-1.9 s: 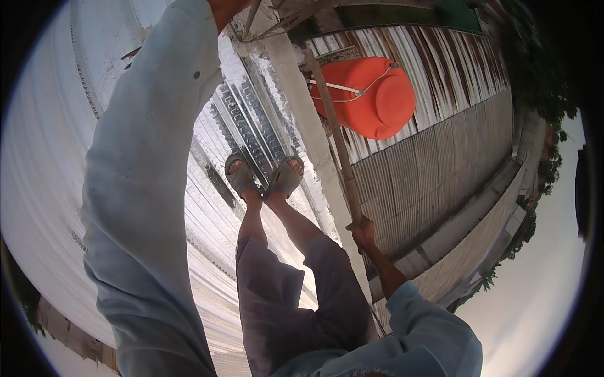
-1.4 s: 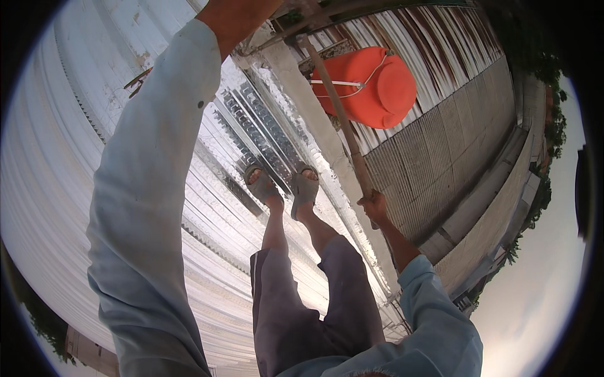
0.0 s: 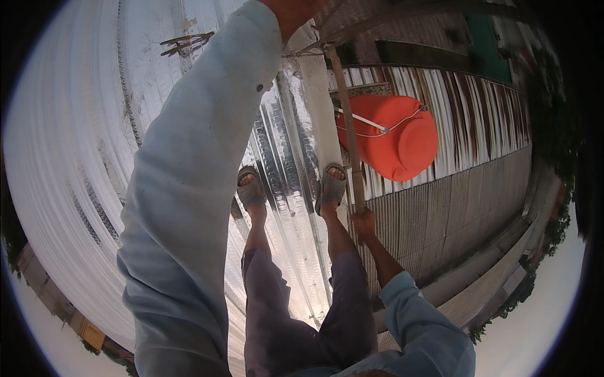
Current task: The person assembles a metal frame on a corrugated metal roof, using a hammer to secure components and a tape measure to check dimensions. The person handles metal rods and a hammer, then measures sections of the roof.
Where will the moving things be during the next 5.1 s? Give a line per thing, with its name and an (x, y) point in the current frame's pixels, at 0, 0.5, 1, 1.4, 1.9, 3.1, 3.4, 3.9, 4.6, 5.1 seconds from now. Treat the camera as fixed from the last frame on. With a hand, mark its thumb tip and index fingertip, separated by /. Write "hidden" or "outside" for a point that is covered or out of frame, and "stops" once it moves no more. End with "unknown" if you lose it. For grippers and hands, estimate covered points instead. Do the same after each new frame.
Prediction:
long metal rebar bending bar: (350, 132) (358, 137) (355, 134) (363, 150) (360, 145) (360, 107) (365, 106) (385, 132) (362, 91) (370, 82)
steel rebar rod: hidden hidden hidden hidden hidden hidden hidden (488, 29) (434, 14) (451, 42)
right hand: (352, 216)/(355, 214) (359, 217)/(361, 217) (359, 222)/(361, 225) (364, 229)/(364, 231) (362, 228)/(364, 230) (367, 168)/(370, 165) (372, 168)/(374, 164) (384, 168)/(389, 170) (376, 179)/(384, 184) (393, 188)/(398, 190)

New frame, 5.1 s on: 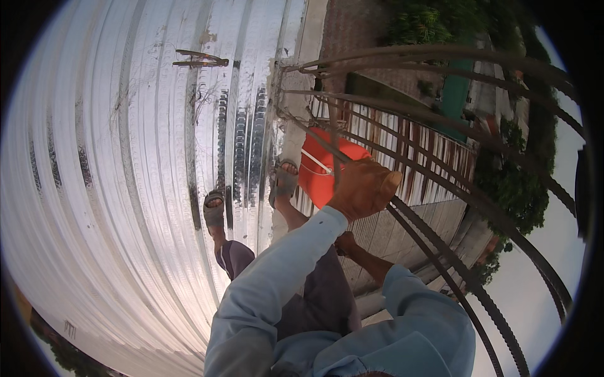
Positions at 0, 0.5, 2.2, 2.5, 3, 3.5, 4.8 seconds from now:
long metal rebar bending bar: (336, 156) (343, 153) (313, 209) (309, 183) (312, 161) (306, 154) (299, 153)
steel rebar rod: (401, 205) (402, 217) (400, 143) stops
left hand: (397, 176)/(379, 189) (399, 190)/(390, 194) (326, 233)/(319, 239) (321, 191)/(314, 197) (320, 167)/(317, 174) (314, 165)/(311, 170) (305, 168)/(301, 169)
right hand: (330, 239)/(333, 241) (339, 243)/(345, 245) (307, 290)/(312, 290) (301, 253)/(308, 255) (301, 224)/(310, 228) (289, 216)/(296, 221) (277, 215)/(280, 221)

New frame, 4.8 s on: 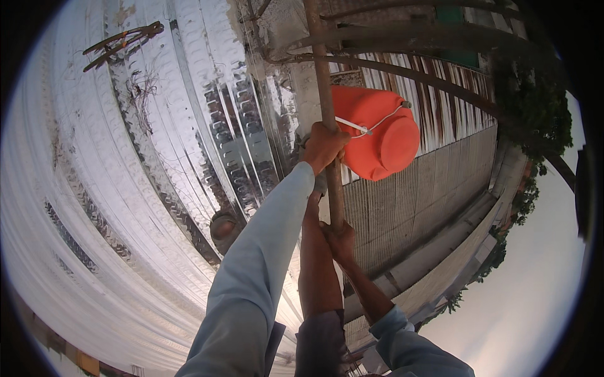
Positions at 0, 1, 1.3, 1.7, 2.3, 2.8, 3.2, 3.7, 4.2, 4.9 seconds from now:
long metal rebar bending bar: (327, 113) (316, 101) (314, 100) (321, 113) (355, 139) (327, 129) (316, 120) (307, 115) (313, 117) (310, 112)
left hand: (347, 137)/(341, 140) (329, 133)/(326, 126) (324, 133)/(321, 126) (341, 173)/(332, 180) (387, 209)/(376, 212) (344, 188)/(339, 185) (325, 188)/(315, 183) (314, 179)/(303, 178) (324, 173)/(314, 170) (320, 177)/(313, 177)
right hand: (321, 223)/(329, 229) (301, 226)/(305, 226) (298, 233)/(308, 221) (315, 228)/(312, 237) (364, 276)/(369, 277) (317, 248)/(316, 240) (288, 258)/(295, 245) (269, 241)/(277, 237) (279, 246)/(299, 214) (283, 246)/(288, 241)

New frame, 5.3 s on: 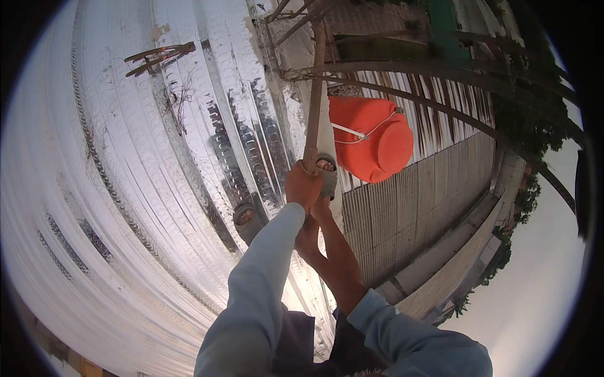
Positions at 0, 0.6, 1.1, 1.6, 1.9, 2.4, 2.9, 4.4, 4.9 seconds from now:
long metal rebar bending bar: (313, 118) (310, 130) (323, 148) (350, 181) (338, 180) (340, 182) (349, 181) (356, 176) (379, 203)
left hand: (317, 171)/(309, 167) (314, 180)/(300, 171) (336, 207)/(322, 201) (376, 242)/(366, 232) (361, 239)/(355, 231) (366, 237)/(358, 228) (381, 235)/(379, 242) (389, 229)/(383, 231) (386, 231)/(378, 232)
right hand: (289, 212)/(291, 211) (289, 219)/(285, 221) (321, 256)/(320, 246) (359, 285)/(364, 280) (349, 281)/(354, 276) (353, 281)/(358, 275) (365, 292)/(369, 290) (375, 282)/(378, 282) (388, 306)/(391, 306)

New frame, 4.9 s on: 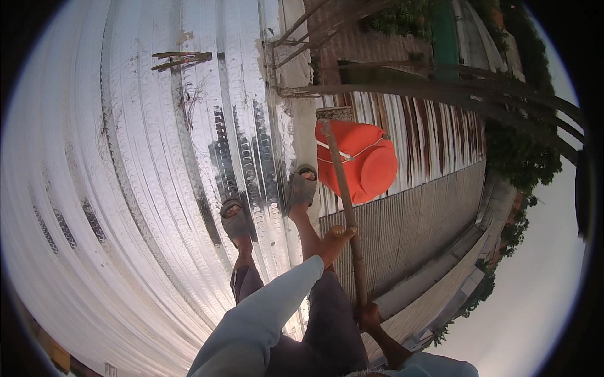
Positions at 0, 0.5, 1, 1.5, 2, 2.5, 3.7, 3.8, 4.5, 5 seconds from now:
long metal rebar bending bar: (347, 207) (343, 160) (348, 150) (355, 145) (356, 139) (358, 156) (342, 227) (352, 235) (351, 231) (343, 205)
steel rebar rod: (444, 96) (444, 96) (444, 96) (444, 96) (444, 96) (444, 96) (444, 96) (444, 96) (444, 96) (347, 16)
left hand: (350, 229)/(344, 230) (355, 169)/(351, 176) (359, 152)/(356, 161) (368, 147)/(368, 155) (365, 150)/(365, 157) (215, 234)/(217, 233) (196, 197)/(203, 183) (225, 243)/(232, 229) unknown
right hand: (354, 305)/(357, 306) (336, 250)/(339, 251) (355, 243)/(360, 243) (373, 250)/(378, 252) (375, 246)/(380, 246) (361, 241)/(365, 242) (352, 318)/(357, 311) (356, 321)/(360, 313) (358, 299)/(360, 292) (353, 281)/(355, 274)

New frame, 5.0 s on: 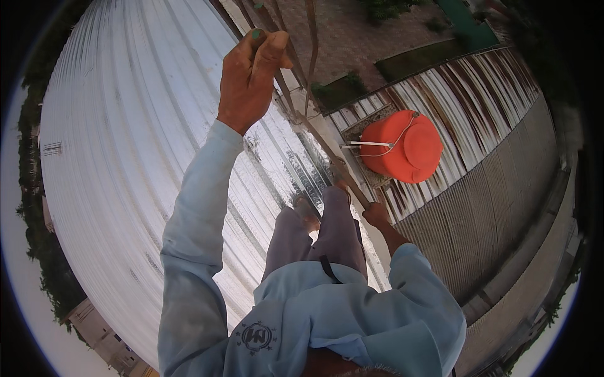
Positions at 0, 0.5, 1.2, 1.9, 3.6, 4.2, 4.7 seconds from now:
long metal rebar bending bar: (338, 165) (340, 165) (336, 155) (336, 154) (338, 169) (368, 196) (355, 176)
steel rebar rod: (281, 83) (296, 83) (259, 81) (223, 55) (284, 64) stops
left hand: (284, 38)/(280, 48) (261, 40)/(270, 55) (226, 37)/(237, 60) (169, 27)/(180, 43) (257, 15)/(249, 24) (266, 22)/(256, 14) (266, 15)/(283, 12)
right hand: (366, 214)/(369, 211) (370, 211)/(372, 208) (376, 201)/(379, 199) (368, 198)/(373, 195) (367, 227)/(370, 224) (386, 252)/(389, 251) (367, 223)/(371, 225)

